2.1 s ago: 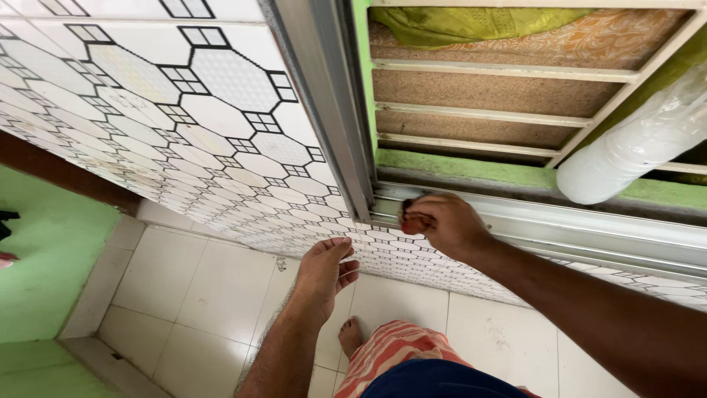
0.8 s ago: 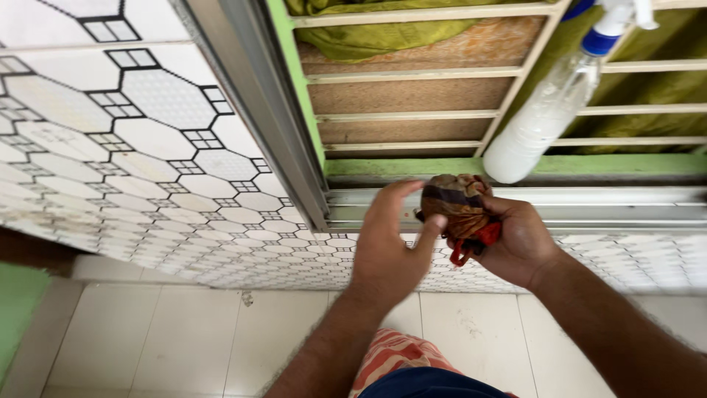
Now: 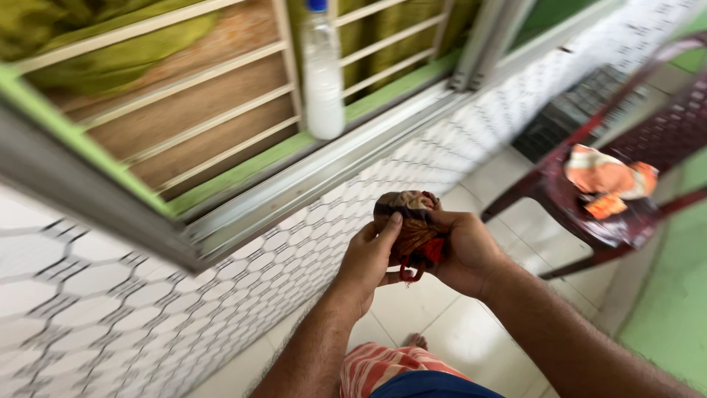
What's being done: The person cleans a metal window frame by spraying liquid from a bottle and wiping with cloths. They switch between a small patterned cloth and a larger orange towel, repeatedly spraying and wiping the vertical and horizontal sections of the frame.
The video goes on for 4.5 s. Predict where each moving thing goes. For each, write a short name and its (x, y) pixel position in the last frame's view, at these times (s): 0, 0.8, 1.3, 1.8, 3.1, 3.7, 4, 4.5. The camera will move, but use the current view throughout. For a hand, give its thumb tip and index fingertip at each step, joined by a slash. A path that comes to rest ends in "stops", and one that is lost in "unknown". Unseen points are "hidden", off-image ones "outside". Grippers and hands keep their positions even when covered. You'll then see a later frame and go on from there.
brown and red crumpled cloth: (410, 228) (563, 214) (586, 223) (570, 203) hidden hidden hidden hidden
orange patterned cloth with brown border: hidden (607, 194) (607, 194) (605, 204) (626, 161) (604, 161) (616, 176) (566, 200)
left hand: (393, 215)/(399, 228) (554, 208)/(548, 216) (580, 217)/(573, 224) (565, 199)/(560, 203) (609, 163)/(622, 161) (591, 155)/(587, 154) (600, 172)/(605, 165) (544, 189)/(524, 193)
right hand: (430, 212)/(399, 214) (582, 207)/(563, 215) (605, 222)/(597, 230) (602, 211)/(600, 223) (622, 171)/(626, 155) (606, 151)/(592, 160) (628, 152)/(598, 127) (565, 191)/(560, 191)

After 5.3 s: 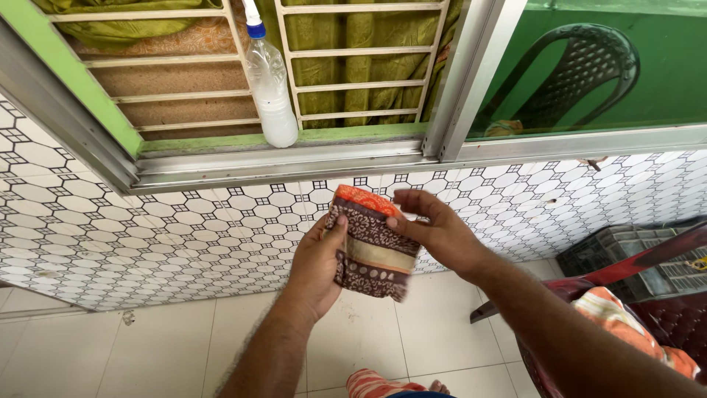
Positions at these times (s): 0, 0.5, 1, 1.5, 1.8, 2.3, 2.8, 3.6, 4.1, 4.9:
orange patterned cloth with brown border: (373, 243) (372, 234) (373, 230) (464, 269) (495, 277) (527, 310) (550, 307) stops
orange striped towel: (624, 328) (624, 328) (624, 328) (624, 328) (624, 328) (610, 305) (628, 319) (576, 227) (461, 234) (278, 270)
left hand: (342, 216)/(355, 216) (344, 221)/(358, 238) (355, 208)/(371, 212) (456, 236)/(451, 257) (500, 259)/(498, 266) (530, 299)/(526, 302) (543, 313)/(539, 320) (541, 209)/(548, 211) (426, 225)/(420, 219) (275, 247)/(250, 223)
right hand: (391, 221)/(391, 205) (384, 228)/(372, 232) (393, 233)/(378, 238) (476, 256)/(467, 258) (529, 285)/(518, 291) (604, 332)/(633, 325) (625, 337)/(637, 338) (592, 207)/(585, 214) (487, 204)/(474, 202) (311, 221)/(307, 211)

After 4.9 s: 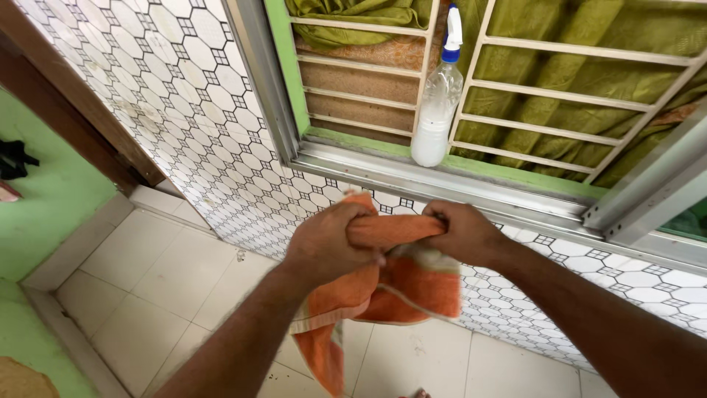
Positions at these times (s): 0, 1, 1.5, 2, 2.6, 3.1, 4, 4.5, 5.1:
orange striped towel: (376, 276) (297, 151) (277, 160) (327, 130) (332, 224) (342, 188) (288, 145) (309, 163) (327, 151)
left hand: (381, 252)/(367, 219) (331, 151)/(342, 151) (269, 146)/(269, 137) (279, 92)/(287, 109) (318, 174)/(318, 174) (299, 174)/(306, 165) (299, 114)/(335, 131) (309, 155)/(303, 128) (320, 142)/(315, 145)
right hand: (425, 242)/(425, 230) (343, 188)/(365, 112) (354, 186)/(358, 171) (428, 127)/(434, 141) (444, 236)/(428, 242) (445, 232)/(450, 224) (369, 146)/(362, 166) (341, 184)/(391, 150) (372, 154)/(380, 159)

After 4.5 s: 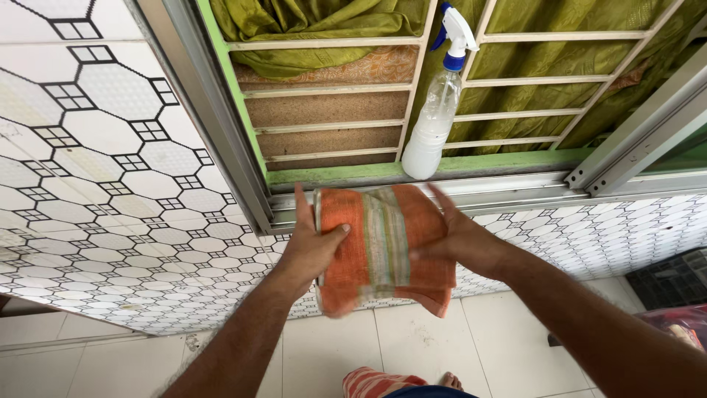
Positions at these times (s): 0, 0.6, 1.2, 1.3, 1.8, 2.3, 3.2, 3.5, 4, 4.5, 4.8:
orange striped towel: (383, 245) (389, 223) (354, 218) (351, 219) (333, 250) (289, 274) (249, 306) (256, 297) (220, 316) (216, 333) (222, 329)
clear spray bottle with white and blue trigger: (434, 122) (434, 122) (434, 122) (434, 122) (441, 126) (445, 160) (423, 257) (449, 260) (419, 261) (402, 258) (402, 259)
left hand: (355, 229)/(307, 192) (355, 207)/(322, 205) (366, 204)/(353, 210) (362, 204)/(345, 211) (319, 233)/(337, 209) (274, 262)/(295, 244) (244, 282)/(264, 275) (249, 277)/(270, 274) (226, 302)/(249, 297) (226, 316)/(243, 312) (229, 308)/(249, 306)
right hand: (413, 250)/(432, 188) (431, 204)/(421, 201) (452, 108)/(470, 90) (446, 83)/(458, 59) (435, 67)/(418, 65) (400, 133)/(395, 139) (346, 214)/(372, 225) (370, 214)/(393, 226) (347, 211)/(369, 225) (331, 210)/(349, 224) (331, 208)/(349, 221)

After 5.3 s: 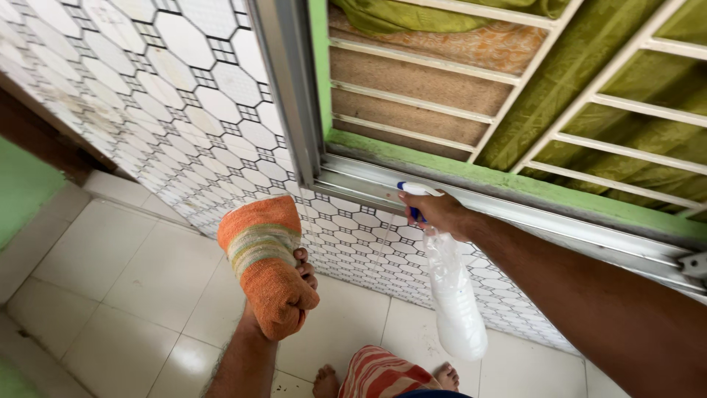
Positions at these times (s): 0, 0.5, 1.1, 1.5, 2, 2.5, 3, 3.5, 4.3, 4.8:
orange striped towel: (267, 263) (318, 246) (341, 245) (370, 239) (408, 233) (420, 238) (389, 247) (396, 261) (410, 246) (415, 241)
clear spray bottle with white and blue trigger: (452, 287) (564, 339) (600, 365) (638, 387) (682, 395) outside (690, 379) (698, 348) outside outside
left hand: (272, 247)/(294, 256) (327, 231)/(345, 244) (349, 235)/(367, 247) (378, 231)/(395, 239) (415, 229)/(433, 238) (430, 230)/(445, 239) (400, 238)/(416, 246) (406, 251)/(419, 252) (423, 233)/(430, 232) (427, 227)/(440, 234)
right hand: (400, 196)/(414, 223) (504, 225)/(519, 264) (549, 243)/(556, 283) (608, 264)/(614, 302) (693, 279)/(681, 306) (679, 275)/(674, 309) (623, 259)/(633, 300) (617, 243)/(626, 275) outside outside

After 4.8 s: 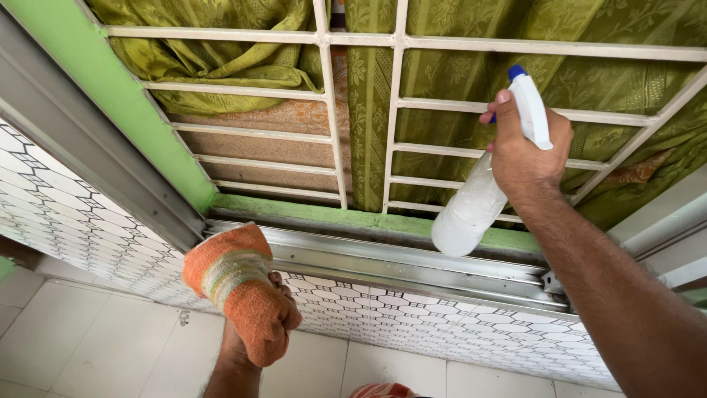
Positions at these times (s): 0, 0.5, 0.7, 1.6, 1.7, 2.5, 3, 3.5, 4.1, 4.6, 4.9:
orange striped towel: (241, 287) (256, 286) (260, 286) (404, 267) (419, 280) (492, 292) (420, 285) (363, 267) (436, 276) (325, 254) (394, 273)
clear spray bottle with white and blue trigger: (483, 190) (467, 194) (470, 193) (481, 200) stops
left hand: (255, 272)/(272, 277) (273, 273)/(288, 279) (272, 274)/(289, 280) (420, 285)/(403, 257) (445, 315)/(441, 285) (475, 300)/(493, 275) (408, 310)/(414, 274) (361, 281)/(363, 247) (288, 258)/(284, 255) (244, 239)/(243, 257) (265, 233)/(266, 250)
right hand: (501, 94)/(491, 112) (473, 116)/(473, 123) (467, 130)/(487, 122) (401, 337)/(420, 260) (426, 350)/(437, 269) (521, 316)/(514, 274) (434, 306)/(433, 268) (385, 281)/(383, 248) (431, 306)/(433, 259) (320, 281)/(323, 259) (403, 297)/(394, 262)

